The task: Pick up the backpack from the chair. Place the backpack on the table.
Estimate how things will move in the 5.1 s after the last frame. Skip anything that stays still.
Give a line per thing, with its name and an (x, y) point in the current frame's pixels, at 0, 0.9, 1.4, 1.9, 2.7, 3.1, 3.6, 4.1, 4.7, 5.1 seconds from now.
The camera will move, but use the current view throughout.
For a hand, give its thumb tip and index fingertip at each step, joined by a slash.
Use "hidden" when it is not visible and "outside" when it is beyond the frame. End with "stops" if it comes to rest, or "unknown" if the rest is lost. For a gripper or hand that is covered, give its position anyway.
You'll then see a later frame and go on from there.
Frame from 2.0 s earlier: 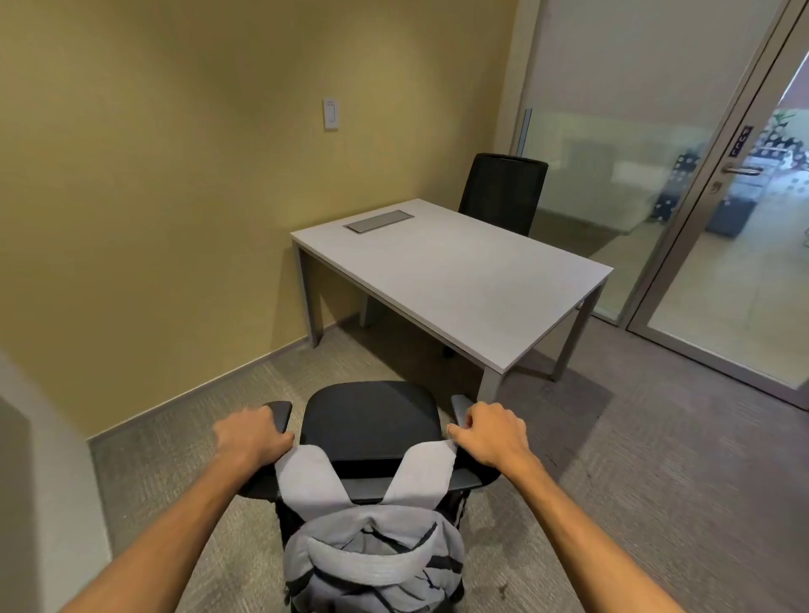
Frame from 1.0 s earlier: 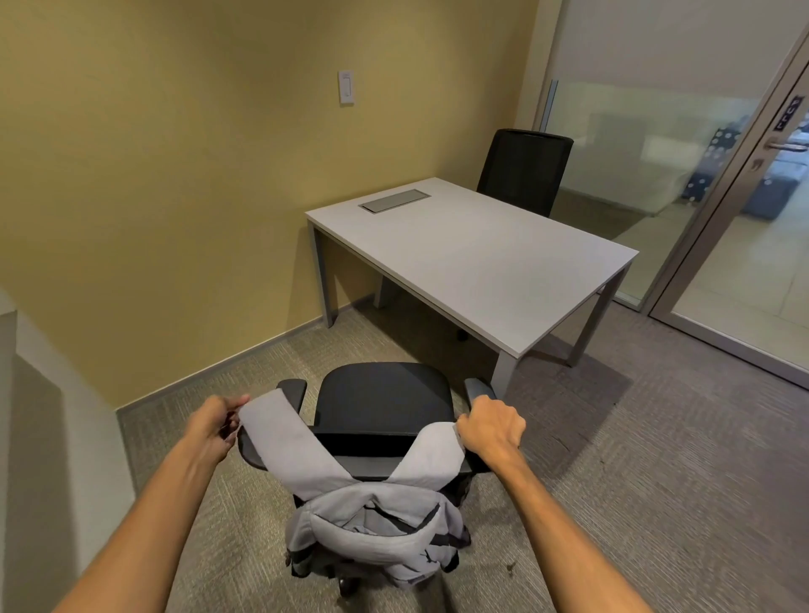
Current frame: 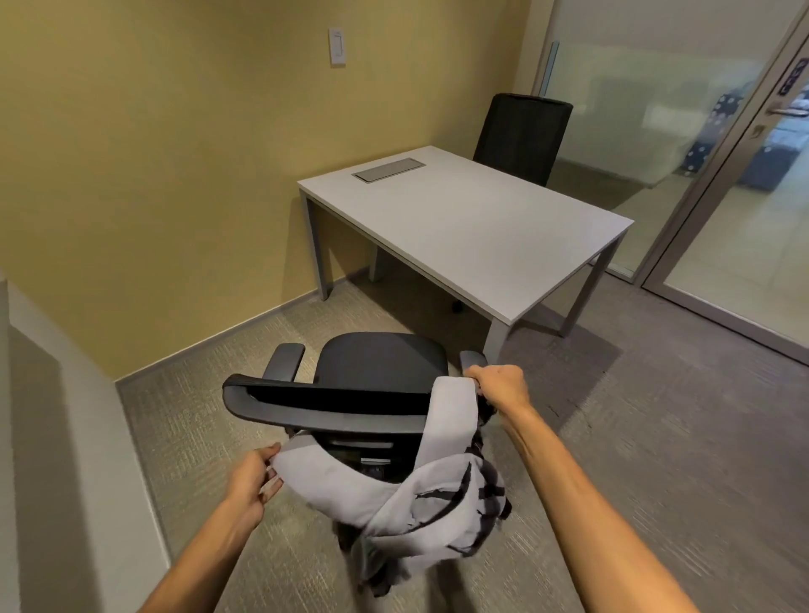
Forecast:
gray backpack: (423, 506) (601, 446) (687, 411) (714, 340) (625, 249) (534, 198) (361, 174) (323, 169) (303, 148) (299, 126)
left hand: (275, 453)/(282, 447) (545, 505)/(508, 434) (593, 347)/(608, 351) (626, 211)/(635, 221) (567, 229)/(541, 223) (456, 200)/(448, 203) (295, 142)/(295, 145) (263, 152)/(268, 162) (255, 130)/(256, 135) (252, 108)/(261, 115)
right hand: (470, 376)/(478, 387) (728, 279)/(736, 280) outside outside (721, 219)/(712, 233) (623, 165)/(617, 176) (407, 205)/(427, 196) (363, 171)/(376, 179) (329, 142)/(352, 155) (323, 114)/(340, 128)

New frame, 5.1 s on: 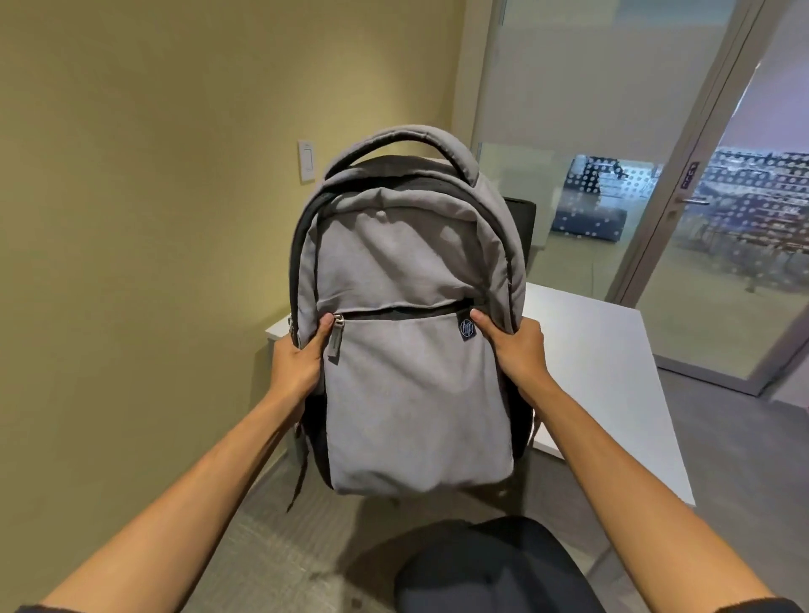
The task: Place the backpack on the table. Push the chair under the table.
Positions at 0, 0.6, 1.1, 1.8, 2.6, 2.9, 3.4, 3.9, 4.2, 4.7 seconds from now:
gray backpack: (410, 322) (339, 265) (319, 276) (318, 278) (322, 266) stops
left hand: (330, 310)/(330, 311) (279, 250)/(283, 258) (274, 259)/(279, 271) (284, 257)/(283, 277) (310, 247)/(305, 233) (334, 275)/(331, 272) (452, 315)/(449, 310) (603, 455)/(595, 440) outside/(788, 609) outside
right hand: (469, 306)/(479, 315) (357, 237)/(371, 249) (330, 239)/(345, 248) (327, 242)/(343, 240) (357, 247)/(371, 224) (398, 274)/(407, 262) (514, 324)/(522, 310) (696, 429)/(697, 407) outside outside

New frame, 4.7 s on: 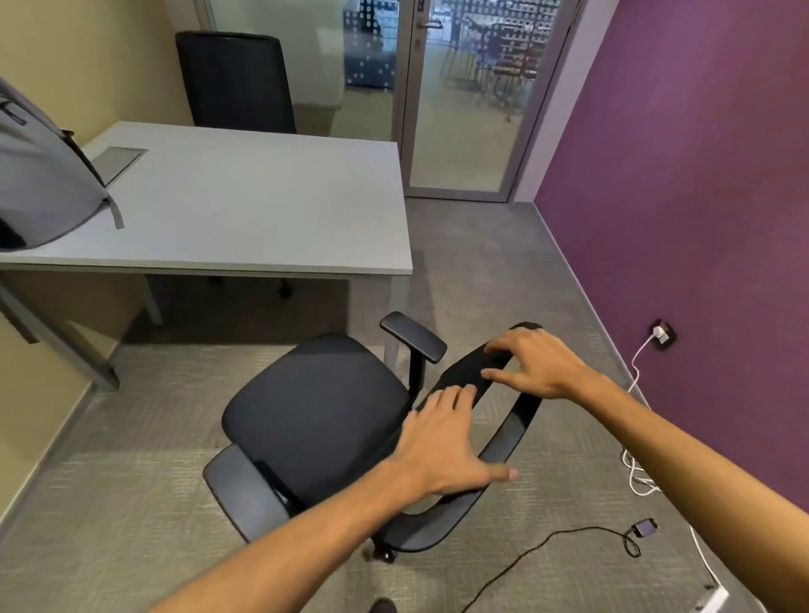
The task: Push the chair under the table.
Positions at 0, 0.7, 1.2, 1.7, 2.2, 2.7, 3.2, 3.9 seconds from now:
black office chair with armrests: (373, 436) (360, 433) (324, 382) (298, 371) (260, 353) (223, 316) (215, 302) (217, 300)
left hand: (511, 467)/(469, 389) (443, 479)/(432, 391) (365, 395)/(335, 348) (314, 360)/(273, 336) (195, 294)/(185, 288) (112, 234)/(109, 245) (111, 213)/(109, 226) (111, 211)/(109, 223)
right hand: (481, 369)/(486, 351) (458, 376)/(458, 361) (375, 339)/(389, 329) (338, 350)/(341, 310) (259, 312)/(270, 275) (167, 263)/(210, 243) (162, 240)/(202, 228) (164, 235)/(203, 222)

